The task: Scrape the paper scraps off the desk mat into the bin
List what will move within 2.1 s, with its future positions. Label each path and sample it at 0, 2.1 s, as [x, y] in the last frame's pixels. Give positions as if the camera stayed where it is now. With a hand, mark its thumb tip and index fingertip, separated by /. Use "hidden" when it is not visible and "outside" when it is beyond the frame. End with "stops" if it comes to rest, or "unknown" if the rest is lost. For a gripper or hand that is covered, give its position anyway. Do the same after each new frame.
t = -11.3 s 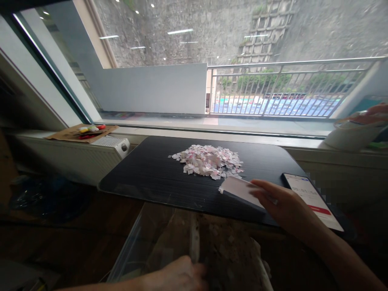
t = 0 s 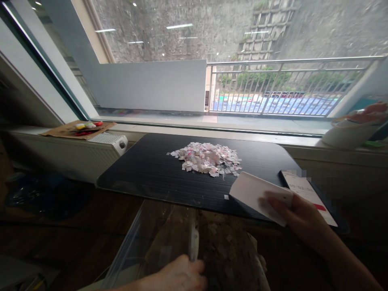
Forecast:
white plastic scraper: [259, 196] [231, 175]
right hand: [264, 198]/[262, 195] [235, 176]/[232, 173]

